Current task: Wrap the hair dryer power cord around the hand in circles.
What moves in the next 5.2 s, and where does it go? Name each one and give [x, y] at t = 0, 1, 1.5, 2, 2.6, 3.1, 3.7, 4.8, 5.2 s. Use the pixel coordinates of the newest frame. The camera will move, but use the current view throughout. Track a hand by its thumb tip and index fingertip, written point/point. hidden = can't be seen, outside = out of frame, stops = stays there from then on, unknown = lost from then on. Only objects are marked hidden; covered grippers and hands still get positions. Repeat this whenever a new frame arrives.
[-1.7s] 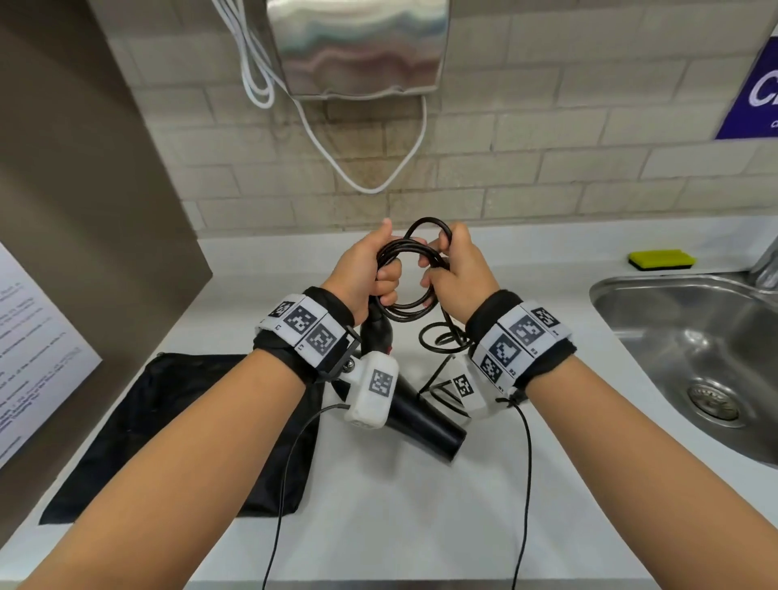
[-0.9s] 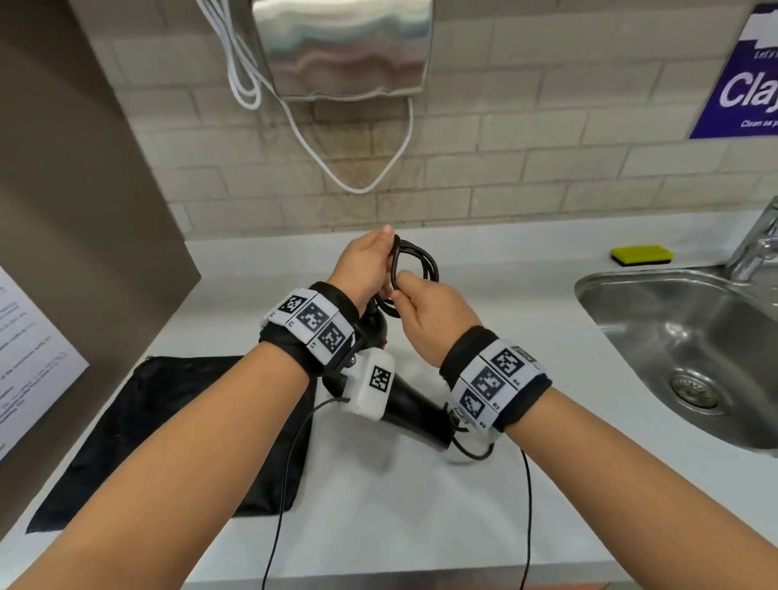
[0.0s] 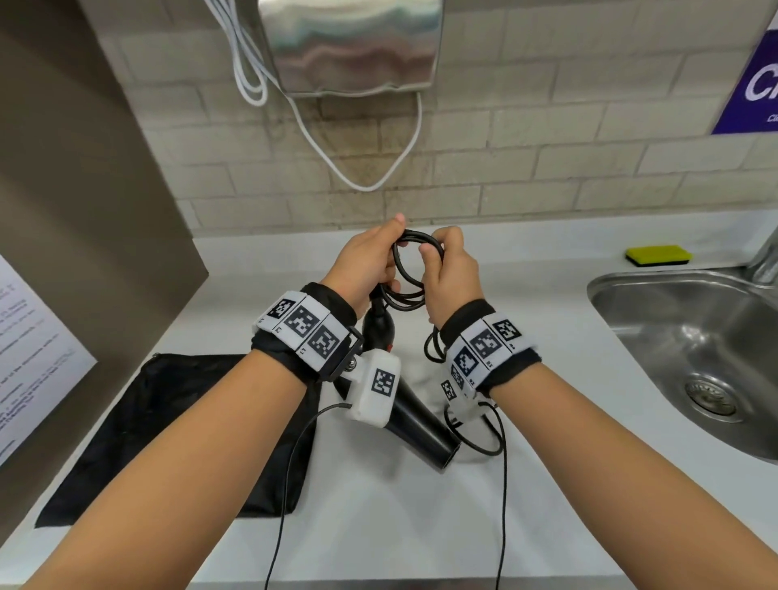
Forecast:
black hair dryer with power cord: [405, 410] [407, 417] [403, 408] [407, 416] [407, 420] [403, 422] [391, 418] [400, 411] [401, 413]
left hand: [402, 215]/[408, 244] [391, 214]/[395, 241] [376, 213]/[383, 238] [393, 217]/[402, 243] [404, 223]/[404, 250] [421, 227]/[414, 255] [408, 235]/[408, 260] [411, 231]/[411, 256] [416, 233]/[413, 260]
right hand: [426, 238]/[429, 243] [469, 353]/[457, 360] [509, 361]/[498, 363] [482, 402]/[499, 383] [487, 277]/[501, 235] [423, 273]/[454, 243] [454, 262]/[459, 254] [436, 316]/[413, 274] [437, 324]/[403, 309]

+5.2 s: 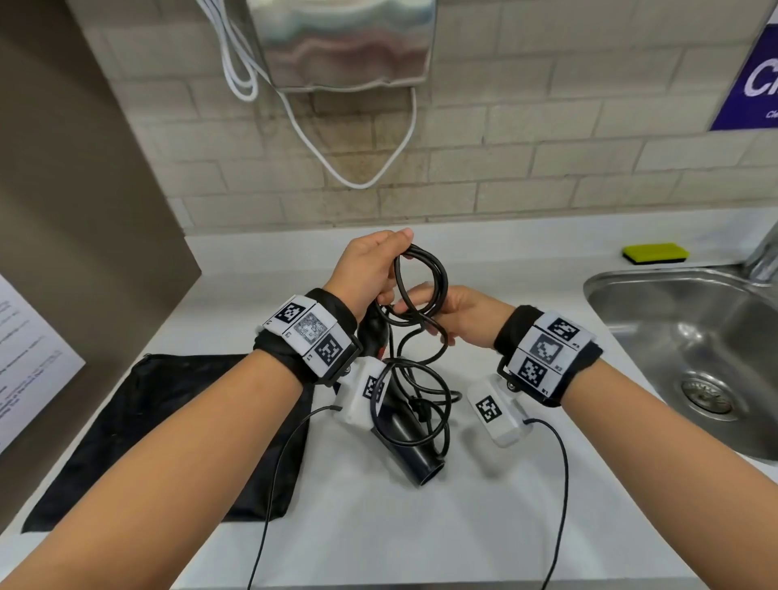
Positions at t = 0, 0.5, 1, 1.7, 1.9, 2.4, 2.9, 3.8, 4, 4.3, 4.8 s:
black hair dryer with power cord: [393, 416] [393, 418] [390, 415] [389, 416] [389, 418] [386, 418] [373, 417] [382, 416] stops
left hand: [408, 232]/[404, 260] [406, 232]/[401, 260] [401, 239]/[393, 263] [403, 237]/[395, 262] [407, 238]/[396, 263] [408, 242]/[399, 265] [366, 249]/[363, 272] [388, 245]/[386, 271] [388, 246]/[386, 272] [382, 245]/[377, 268] [393, 240]/[389, 264]
right hand: [430, 325]/[395, 310] [433, 306]/[406, 301] [508, 342]/[505, 347] [421, 297]/[404, 262] [437, 308]/[407, 294] [434, 286]/[423, 294] [522, 323]/[518, 319] [482, 287]/[467, 285] [501, 313]/[485, 315] [479, 327]/[480, 323] [410, 311]/[392, 296]

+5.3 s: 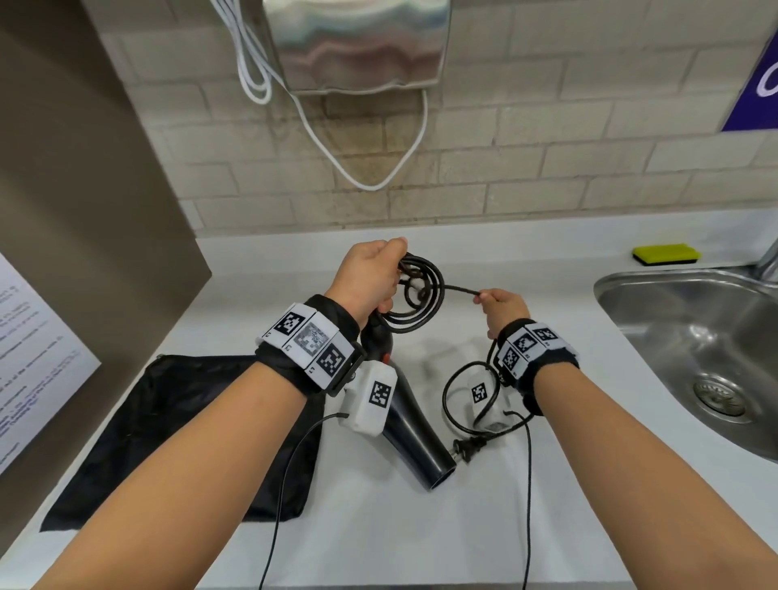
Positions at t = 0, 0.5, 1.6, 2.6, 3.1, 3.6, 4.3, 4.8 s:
left hand: [399, 244]/[393, 264] [397, 241]/[394, 262] [399, 243]/[429, 242] [393, 245]/[406, 265] [404, 232]/[373, 267] [430, 258]/[415, 277] [399, 239]/[412, 262] [388, 236]/[413, 256]
right hand: [489, 299]/[478, 305] [474, 298]/[457, 282] [432, 250]/[424, 266] [437, 245]/[429, 274] [413, 279]/[421, 290] [410, 221]/[419, 234] [416, 229]/[427, 248] [419, 239]/[426, 246]

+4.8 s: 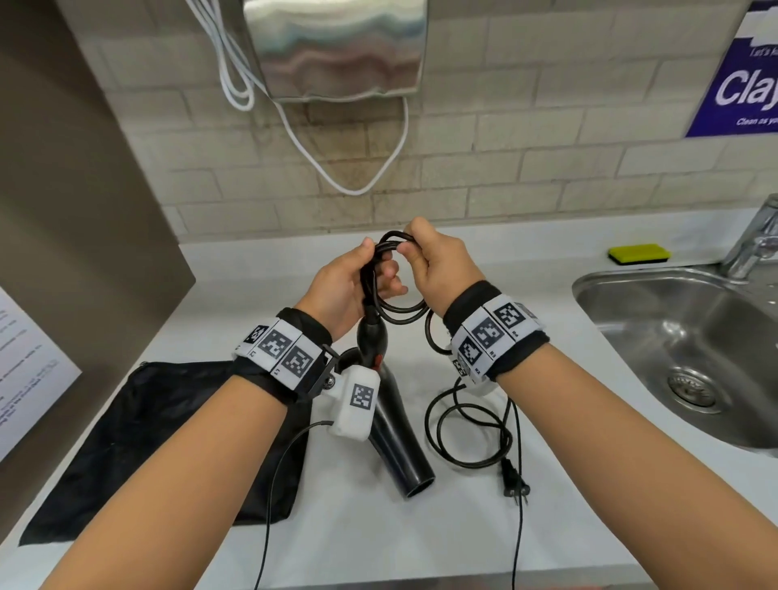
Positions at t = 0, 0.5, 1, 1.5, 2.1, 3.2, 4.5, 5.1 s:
black hair dryer with power cord: [387, 420] [392, 428] [400, 428] [403, 428] stops
left hand: [370, 240]/[394, 258] [382, 239]/[396, 263] [386, 236]/[397, 260] [409, 235]/[411, 263] [404, 236]/[410, 259] [421, 232]/[424, 260] [422, 237]/[430, 261] [430, 243]/[438, 264]
right hand: [400, 241]/[407, 249] [393, 232]/[406, 244] [399, 276]/[399, 279] [406, 289]/[409, 287] [441, 286]/[454, 257] [526, 373]/[532, 379] [448, 321]/[449, 314] [436, 271]/[420, 246]

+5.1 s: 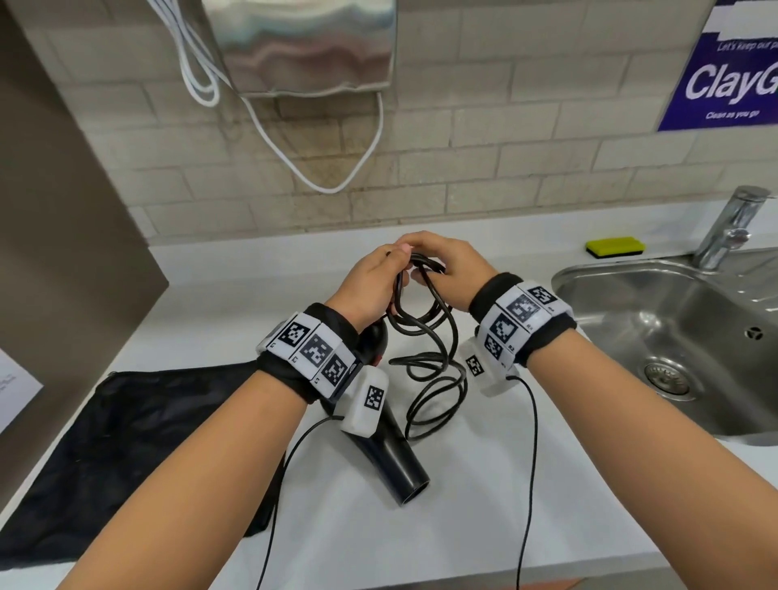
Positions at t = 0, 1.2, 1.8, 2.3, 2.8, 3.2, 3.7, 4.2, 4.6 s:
black hair dryer with power cord: [384, 435] [384, 434] [368, 415] [378, 421] [370, 428] stops
left hand: [404, 243]/[413, 264] [375, 241]/[385, 263] [334, 239]/[344, 260] [351, 236]/[362, 263] [341, 243]/[356, 264] [350, 240]/[364, 263] [353, 246]/[363, 276] [345, 240]/[361, 268] [361, 246]/[365, 269]
right hand: [412, 272]/[395, 245] [414, 304]/[381, 277] [487, 326]/[487, 329] [382, 325]/[362, 313] [455, 345]/[462, 354] [398, 302]/[393, 254] [457, 312]/[448, 318] [421, 301]/[399, 295] [461, 295]/[450, 307]

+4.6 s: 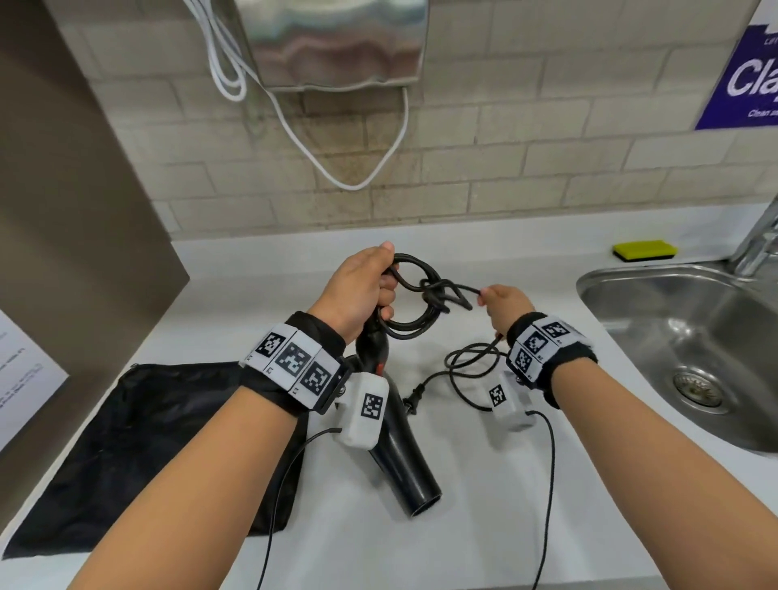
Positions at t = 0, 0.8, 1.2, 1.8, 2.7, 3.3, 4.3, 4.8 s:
black hair dryer with power cord: [393, 435] [413, 430] [419, 432] [414, 426] [403, 419] [411, 433] [406, 440] [399, 437]
left hand: [389, 243]/[393, 267] [392, 233]/[400, 258] [397, 234]/[408, 257] [396, 233]/[403, 255] [368, 230]/[374, 250] [391, 239]/[393, 261] [401, 243]/[404, 264] [404, 249]/[401, 269]
right hand: [487, 296]/[475, 308] [454, 266]/[447, 262] [414, 292]/[414, 282] [420, 279]/[417, 274] [397, 301]/[395, 264] [416, 291]/[398, 295] [417, 288]/[423, 288] [422, 302]/[419, 291]

